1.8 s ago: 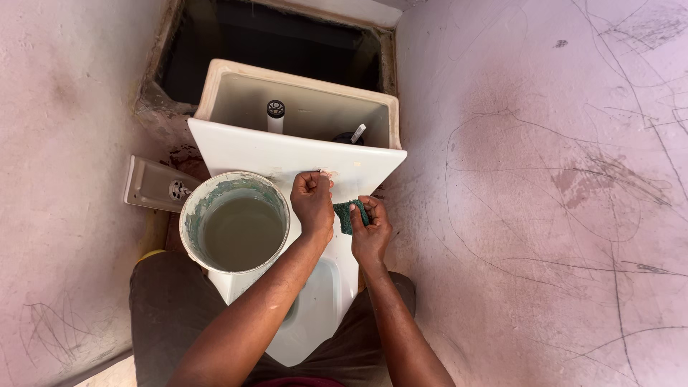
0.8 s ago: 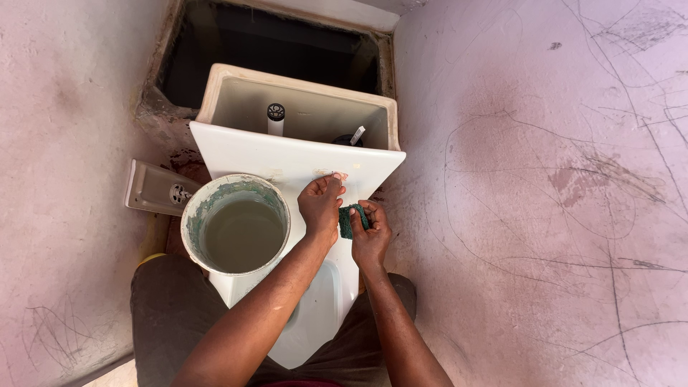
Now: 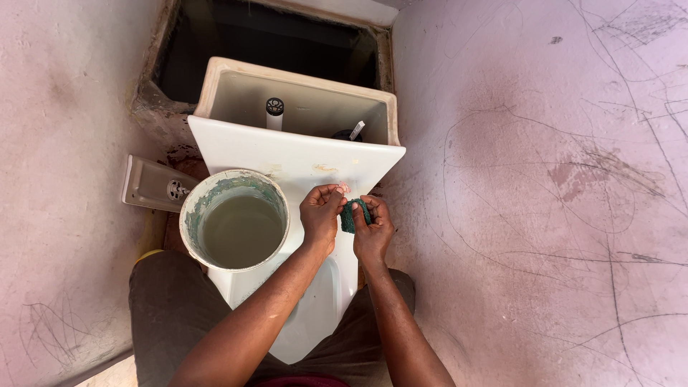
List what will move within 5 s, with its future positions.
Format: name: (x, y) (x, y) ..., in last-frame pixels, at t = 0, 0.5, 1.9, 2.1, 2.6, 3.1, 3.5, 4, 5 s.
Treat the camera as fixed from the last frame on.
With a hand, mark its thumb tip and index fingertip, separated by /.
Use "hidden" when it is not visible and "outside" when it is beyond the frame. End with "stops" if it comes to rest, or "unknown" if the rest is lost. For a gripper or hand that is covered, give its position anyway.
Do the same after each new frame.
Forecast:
green scouring pad: (355, 216) (358, 208) (288, 214) (224, 246) (47, 363) (36, 361) (43, 358) (130, 273) (348, 208)
small red and white sticker scrap: (343, 190) (347, 191) (189, 214) (117, 263) hidden hidden hidden hidden hidden
left hand: (339, 190)/(339, 189) (344, 198)/(343, 192) (185, 226)/(183, 215) (111, 275)/(108, 262) outside outside outside outside (334, 207)/(332, 197)
right hand: (355, 206)/(361, 198) (355, 198)/(357, 191) (286, 203)/(287, 190) (221, 232)/(218, 217) (36, 354)/(36, 336) (23, 354)/(30, 338) (30, 350)/(35, 335) (134, 262)/(142, 233) (347, 200)/(358, 205)

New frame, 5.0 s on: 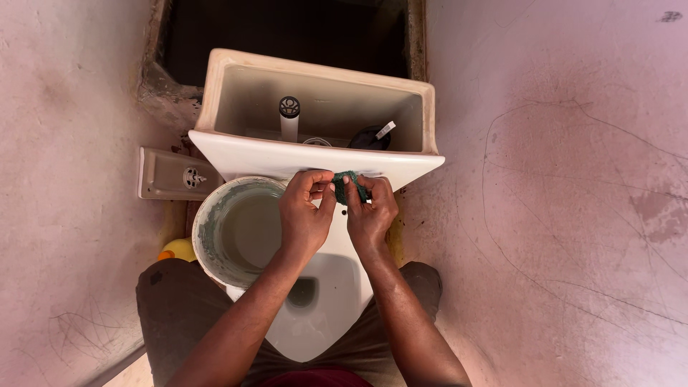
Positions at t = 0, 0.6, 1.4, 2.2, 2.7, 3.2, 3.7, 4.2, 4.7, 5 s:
white plastic bucket: (245, 233) (245, 233) (245, 233) (245, 233) (245, 233) (245, 233) (245, 233) (245, 233) (252, 221) (264, 228)
left hand: (332, 186)/(330, 176) (344, 194)/(341, 182) (351, 214)/(349, 173) (351, 212)/(348, 171) (350, 218)/(347, 175) (349, 218)/(344, 178) (349, 219)/(343, 177) (329, 226)/(318, 186) (194, 214)/(181, 192) (190, 212)/(186, 190)
right hand: (347, 179)/(358, 183) (344, 173)/(352, 175) (358, 167)/(364, 172) (361, 168)/(366, 169) (360, 175)/(364, 177) (354, 180)/(358, 182) (349, 174)/(355, 176) (335, 186)/(342, 179) (251, 211)/(238, 209) (251, 216)/(245, 215)

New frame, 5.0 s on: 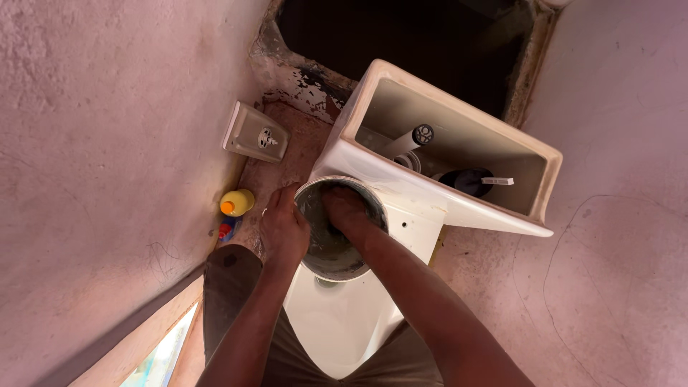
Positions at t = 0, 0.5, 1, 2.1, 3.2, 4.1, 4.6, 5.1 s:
green scouring pad: hidden hidden (301, 200) hidden hidden hidden outside outside
white plastic bucket: (337, 228) (334, 220) (276, 238) outside outside outside (321, 339) (273, 273)
left hand: (294, 204)/(298, 183) (289, 196)/(289, 178) (226, 260)/(222, 216) (314, 366)/(323, 348) (352, 359)/(368, 355) (334, 367)/(337, 342) (282, 356)/(285, 318) (229, 313)/(208, 313)
right hand: (325, 209)/(318, 205) (314, 206)/(306, 199) (309, 222)/(304, 201) outside outside outside outside outside/(464, 381)

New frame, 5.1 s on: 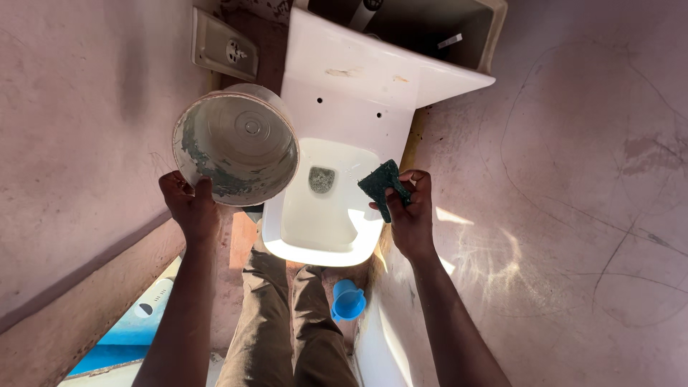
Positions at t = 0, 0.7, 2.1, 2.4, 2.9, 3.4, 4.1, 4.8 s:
green scouring pad: (383, 187) outside outside outside outside outside outside (313, 64)
white plastic bucket: (238, 144) outside outside (273, 6) outside outside (186, 66) (266, 197)
left hand: (206, 179)/(187, 180) outside (259, 8)/outside (265, 11)/outside outside outside (161, 107)/(140, 101) (238, 214)/(225, 208)
right hand: (389, 189)/(400, 175) outside outside outside outside outside outside (272, 188)/(269, 179)

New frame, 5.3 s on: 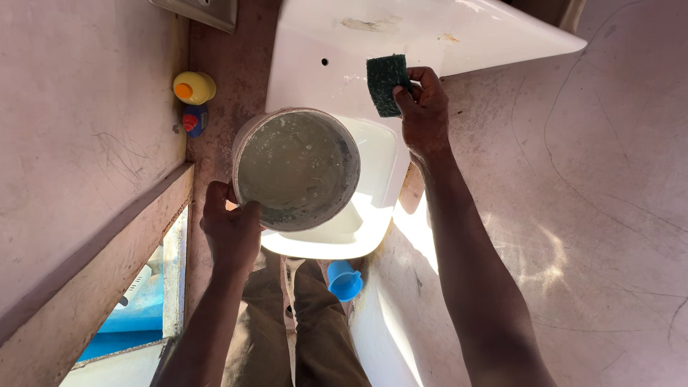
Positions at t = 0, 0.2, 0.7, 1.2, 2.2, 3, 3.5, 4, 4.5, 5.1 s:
green scouring pad: (387, 85) (381, 73) (365, 68) (380, 91) (396, 99) (429, 126) (409, 165) (381, 180) (373, 163) (397, 189)
white plastic bucket: (296, 169) (285, 160) (279, 166) (289, 120) (337, 60) (366, 70) (373, 88) (402, 242) (396, 252) (388, 254)
left hand: (253, 208)/(239, 203) (240, 204)/(225, 197) (233, 215)/(218, 203) (241, 172)/(223, 157) (265, 99)/(257, 56) (324, 142)/(311, 103) (327, 152)/(309, 133) (352, 276)/(344, 247) (349, 274)/(342, 248) (334, 298)/(330, 268)
right hand: (395, 86)/(396, 77) (390, 77)/(391, 66) (318, 93)/(332, 61) (368, 103)/(368, 82) (391, 130)/(386, 92) (428, 141)/(441, 115) (417, 155)/(417, 149) (393, 172)/(385, 158) (370, 175)/(370, 143) (398, 193)/(398, 172)

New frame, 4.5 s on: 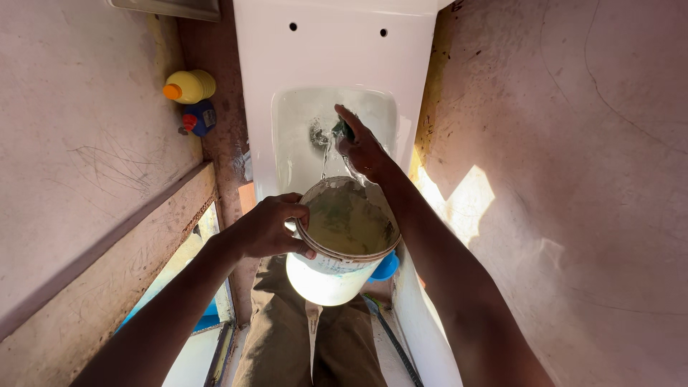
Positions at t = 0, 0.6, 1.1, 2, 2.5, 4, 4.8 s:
green scouring pad: (343, 131) (375, 158) (343, 155) (340, 91) (259, 97) outside outside
white plastic bucket: (342, 233) (327, 237) (339, 254) (251, 105) (235, 99) (223, 91) (223, 91)
left hand: (309, 259)/(302, 231) (288, 286)/(281, 255) (307, 272)/(304, 243) (255, 169)/(225, 162) (245, 169)/(224, 154) outside outside
right hand: (342, 146)/(336, 109) (375, 162)/(377, 138) (344, 164)/(338, 139) (348, 93)/(346, 52) (252, 103)/(248, 86) outside outside

